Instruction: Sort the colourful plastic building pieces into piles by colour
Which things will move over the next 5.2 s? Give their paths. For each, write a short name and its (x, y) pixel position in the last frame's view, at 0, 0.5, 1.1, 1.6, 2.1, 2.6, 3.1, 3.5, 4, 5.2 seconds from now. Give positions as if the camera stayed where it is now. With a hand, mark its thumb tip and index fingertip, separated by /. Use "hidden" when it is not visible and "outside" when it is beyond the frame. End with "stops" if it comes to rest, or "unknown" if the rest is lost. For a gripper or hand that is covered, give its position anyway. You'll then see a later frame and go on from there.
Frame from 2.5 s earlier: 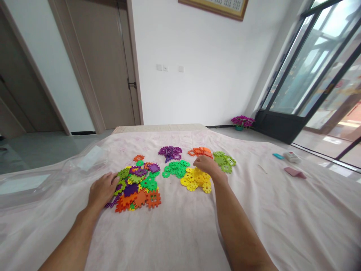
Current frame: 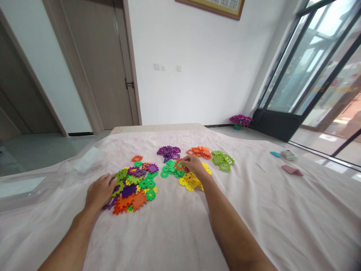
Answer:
light orange square piece: (139, 200) (139, 200) (139, 200) (160, 177) (195, 156) hidden hidden hidden hidden hidden
right hand: (181, 162)/(182, 163) (176, 166)/(172, 164) (140, 210)/(141, 190) (162, 174)/(162, 174) (191, 155)/(192, 154) (156, 181)/(153, 180) (157, 177)/(157, 180) (154, 181)/(152, 172) (155, 181)/(153, 175) (149, 188)/(151, 182)

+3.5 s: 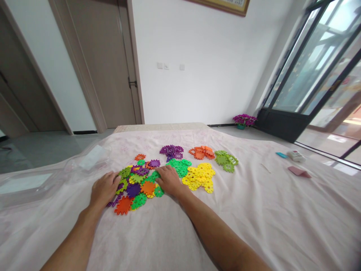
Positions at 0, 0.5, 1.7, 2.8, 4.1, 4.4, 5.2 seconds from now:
orange gear disc: (148, 187) (148, 187) (148, 189) (196, 153) hidden hidden hidden
green snowflake disc: (159, 191) (159, 191) (159, 191) (159, 191) (176, 163) hidden hidden
right hand: (157, 180)/(155, 170) (157, 180)/(156, 174) (152, 187)/(154, 181) (192, 155)/(193, 150) (177, 164)/(174, 161) (152, 186)/(153, 182) (148, 187)/(152, 182)

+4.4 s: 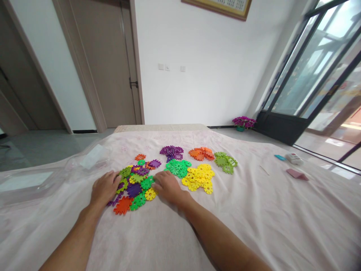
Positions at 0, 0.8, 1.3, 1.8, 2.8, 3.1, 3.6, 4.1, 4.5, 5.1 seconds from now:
green snowflake disc: (146, 184) (147, 184) (170, 166) hidden hidden hidden hidden hidden hidden hidden
yellow snowflake disc: (151, 194) (151, 194) (151, 194) (152, 194) (175, 172) (194, 168) hidden hidden hidden hidden
right hand: (152, 185)/(153, 181) (148, 187)/(152, 182) (168, 168)/(168, 166) (150, 201)/(158, 188) (175, 175)/(178, 176) (195, 169)/(196, 168) (165, 181)/(162, 178) (146, 192)/(143, 182) (147, 191)/(146, 183) (150, 190)/(150, 189)

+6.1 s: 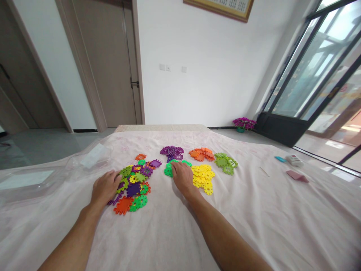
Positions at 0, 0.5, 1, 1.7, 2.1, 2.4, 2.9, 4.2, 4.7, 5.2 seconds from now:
right hand: (172, 166)/(170, 166) (160, 183)/(155, 182) (162, 182)/(158, 183) (161, 182)/(157, 183) (161, 182)/(157, 183) (161, 181)/(157, 183) (162, 182)/(157, 183) (160, 182)/(157, 184) (144, 204)/(142, 192) (144, 203)/(141, 191)

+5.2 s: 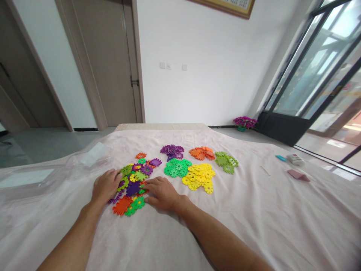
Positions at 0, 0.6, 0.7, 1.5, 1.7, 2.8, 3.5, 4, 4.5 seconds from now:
small green snowflake disc: (142, 190) (144, 190) (147, 192) (151, 190) (155, 183) hidden hidden hidden hidden
small orange square piece: (144, 186) (146, 186) (147, 189) (146, 193) (151, 191) (151, 179) (195, 154) hidden hidden
right hand: (145, 201)/(141, 190) (148, 194)/(150, 191) (152, 191)/(154, 191) (151, 194)/(152, 187) (156, 184)/(153, 181) (154, 182)/(156, 187) (192, 154)/(191, 155) (159, 177)/(157, 174) (134, 218)/(133, 204)

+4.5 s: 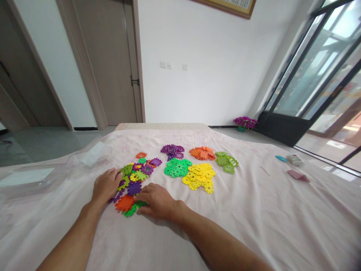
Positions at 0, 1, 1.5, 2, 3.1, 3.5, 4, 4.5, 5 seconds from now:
green snowflake disc: (129, 212) (129, 212) (129, 212) (130, 211) (172, 161) hidden hidden hidden hidden
dark orange square piece: (125, 203) (125, 203) (125, 203) (125, 203) (125, 203) (125, 203) (125, 203) (125, 203) (112, 237)
heap of mixed-colour building pieces: (135, 178) (135, 178) (135, 178) (135, 178) (135, 178) (139, 181) (139, 181) (139, 183) (136, 205)
left hand: (120, 173)/(121, 171) (121, 173)/(121, 171) (121, 173)/(121, 170) (121, 173)/(121, 170) (123, 173)/(124, 170) (130, 172)/(133, 173) (149, 157)/(146, 151) (153, 165)/(154, 160) (145, 176)/(146, 169)
right hand: (135, 217)/(133, 203) (160, 183)/(153, 183) (139, 212)/(132, 207) (125, 224)/(131, 205) (172, 170)/(165, 167) (161, 180)/(158, 181) (163, 178)/(160, 178) (163, 178)/(161, 179) (168, 176)/(163, 173)

